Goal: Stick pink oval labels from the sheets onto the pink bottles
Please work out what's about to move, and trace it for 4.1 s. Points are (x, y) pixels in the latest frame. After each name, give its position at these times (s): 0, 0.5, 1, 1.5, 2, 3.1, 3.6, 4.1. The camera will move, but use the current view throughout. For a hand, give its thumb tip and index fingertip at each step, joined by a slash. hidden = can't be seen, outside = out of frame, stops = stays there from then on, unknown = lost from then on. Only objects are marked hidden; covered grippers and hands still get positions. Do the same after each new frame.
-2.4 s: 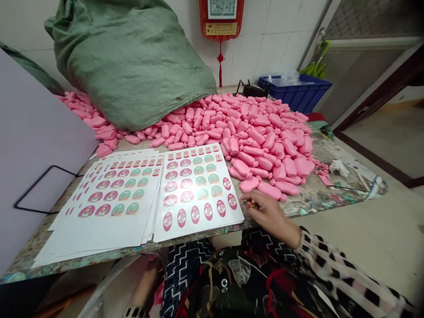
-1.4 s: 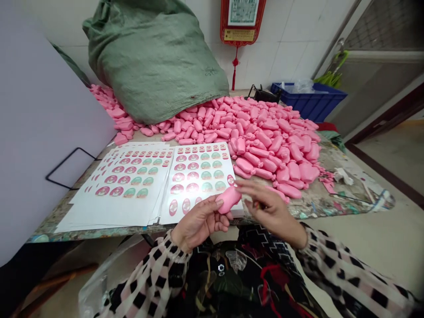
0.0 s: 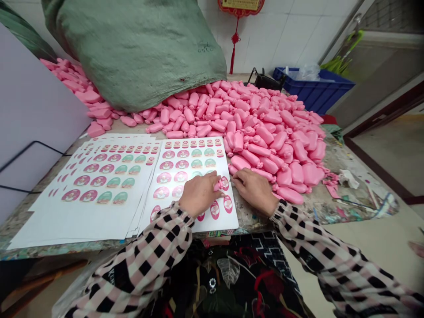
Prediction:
pink plastic bottle: (217, 185) (217, 186) (217, 186) (217, 186) (217, 186) (215, 186) (198, 193) (203, 198)
pink oval label: (225, 183) (225, 183) (225, 183) (225, 183) (225, 183) (226, 184) (214, 194) (205, 199)
small thin metal peeling tool: (233, 179) (234, 179) (233, 180) (233, 179) (232, 179) (235, 183) (226, 191) (216, 197)
left hand: (224, 194)/(223, 180) (225, 196)/(223, 176) (224, 196)/(223, 176) (225, 196)/(223, 176) (227, 196)/(222, 174) (227, 200)/(219, 171) (186, 169)/(209, 176) (192, 174)/(216, 181)
right hand: (235, 180)/(235, 181) (236, 180)/(234, 181) (235, 181)/(233, 182) (234, 180)/(233, 182) (233, 180)/(233, 182) (234, 184)/(235, 186) (224, 192)/(227, 193) (213, 196)/(217, 199)

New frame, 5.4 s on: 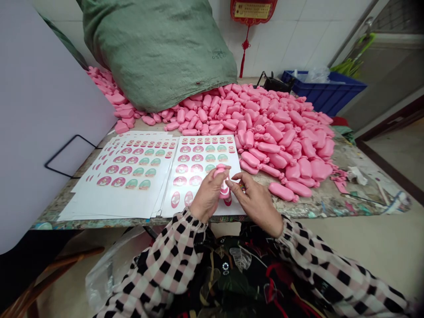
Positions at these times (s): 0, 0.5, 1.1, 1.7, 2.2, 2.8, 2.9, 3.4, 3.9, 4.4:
pink plastic bottle: (223, 181) (221, 185) (166, 236) hidden hidden hidden hidden hidden hidden hidden
pink plastic bottle: (282, 192) (282, 192) (279, 192) (276, 191) (229, 233) (229, 196) (232, 194) stops
pink oval label: (224, 185) (221, 187) (164, 232) hidden hidden hidden hidden hidden hidden hidden
small thin metal peeling tool: (234, 181) (237, 189) (267, 192) (282, 200) (247, 223) (249, 188) (249, 187) (247, 189) stops
left hand: (226, 169)/(228, 166) (225, 171)/(226, 174) (176, 231)/(173, 218) (155, 246)/(155, 245) (227, 230)/(232, 228) (233, 201)/(230, 199) (236, 200)/(233, 194) (240, 203)/(237, 186) stops
right hand: (232, 184)/(234, 182) (224, 193)/(231, 183) (265, 195)/(262, 189) (278, 202)/(276, 186) (237, 231)/(236, 221) (253, 187)/(250, 187) (251, 187)/(248, 187) (248, 187)/(247, 189) stops

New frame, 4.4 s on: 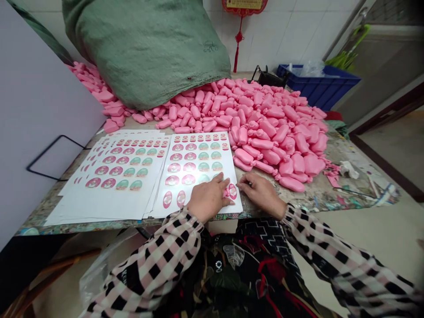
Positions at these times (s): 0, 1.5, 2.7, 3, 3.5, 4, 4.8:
pink plastic bottle: (225, 192) (225, 193) (216, 198) (215, 199) (216, 200) (217, 204) hidden
pink oval label: (233, 191) (232, 191) (220, 196) (218, 196) (219, 201) (219, 199) hidden
small thin metal peeling tool: (238, 185) (237, 188) (229, 192) (228, 192) (229, 194) (237, 188) (252, 165)
left hand: (232, 202)/(230, 181) (235, 204)/(229, 180) (205, 172)/(224, 179) (203, 174)/(225, 180) (221, 183)/(224, 181) (232, 206)/(225, 191) (139, 253)/(140, 251)
right hand: (239, 185)/(241, 186) (236, 187)/(241, 191) (227, 192)/(232, 195) (225, 193)/(230, 196) (226, 194)/(229, 198) (228, 194)/(234, 187) (251, 167)/(251, 160)

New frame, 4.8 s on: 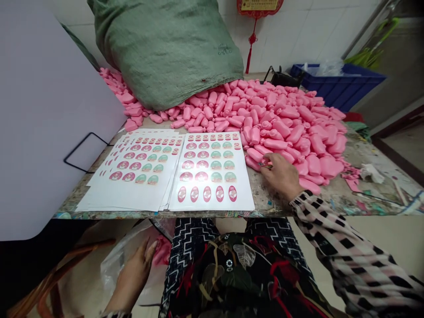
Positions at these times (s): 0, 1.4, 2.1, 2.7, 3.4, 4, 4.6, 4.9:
pink plastic bottle: (256, 155) (225, 197) (225, 198) (224, 197) (224, 198) (223, 195) (210, 189) (217, 197)
pink oval label: (233, 194) (233, 194) (233, 194) (233, 194) (233, 194) (232, 193) (238, 187) (221, 196)
small thin metal peeling tool: (265, 164) (240, 188) (240, 190) (240, 193) (241, 190) (238, 190) (245, 187) (230, 194)
left hand: (155, 242)/(155, 240) (229, 203)/(228, 187) (229, 205)/(229, 186) (230, 204)/(229, 186) (229, 205)/(228, 186) (229, 205)/(227, 183) (220, 188)/(223, 181) (206, 174)/(224, 180)
right hand: (264, 167)/(264, 159) (242, 187)/(241, 188) (243, 191)/(241, 193) (243, 194)/(242, 196) (245, 192)/(244, 193) (238, 191)/(243, 193) (243, 186)/(248, 190) (229, 194)/(234, 197)

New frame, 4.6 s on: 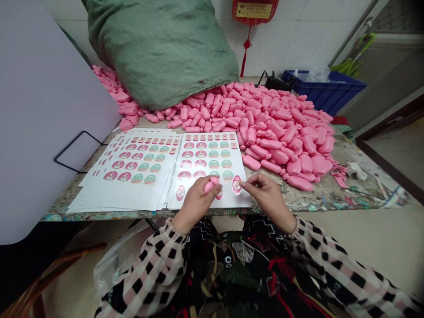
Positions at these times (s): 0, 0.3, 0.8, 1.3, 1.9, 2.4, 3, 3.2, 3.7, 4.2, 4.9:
pink plastic bottle: (211, 185) (218, 193) (219, 193) (219, 195) (187, 223) hidden hidden hidden hidden hidden hidden
pink plastic bottle: (251, 163) (251, 163) (251, 163) (251, 163) (251, 163) (251, 157) (205, 206) (202, 195) (209, 193) stops
pink oval label: (237, 185) (221, 193) (220, 194) (220, 193) (186, 230) hidden hidden hidden hidden hidden hidden
small thin metal peeling tool: (244, 184) (230, 190) (230, 190) (237, 195) (255, 172) (243, 184) (223, 204) (233, 187) (226, 185) (226, 187) (226, 197)
left hand: (220, 185)/(222, 179) (206, 171)/(224, 178) (208, 172)/(227, 179) (233, 197)/(227, 186) (194, 211)/(194, 212) (143, 248)/(145, 253) (213, 197)/(216, 193) (209, 196)/(207, 196) (213, 197)/(209, 196) (212, 197)/(212, 194) (214, 198)/(213, 190)
right hand: (241, 183)/(246, 187) (229, 190)/(234, 193) (227, 191)/(232, 195) (229, 195)/(231, 198) (255, 174)/(251, 168) (254, 165)/(254, 156) (222, 210)/(217, 198) (235, 187)/(231, 186) (228, 184)/(228, 184) (229, 188)/(227, 188) (228, 197)/(227, 199)

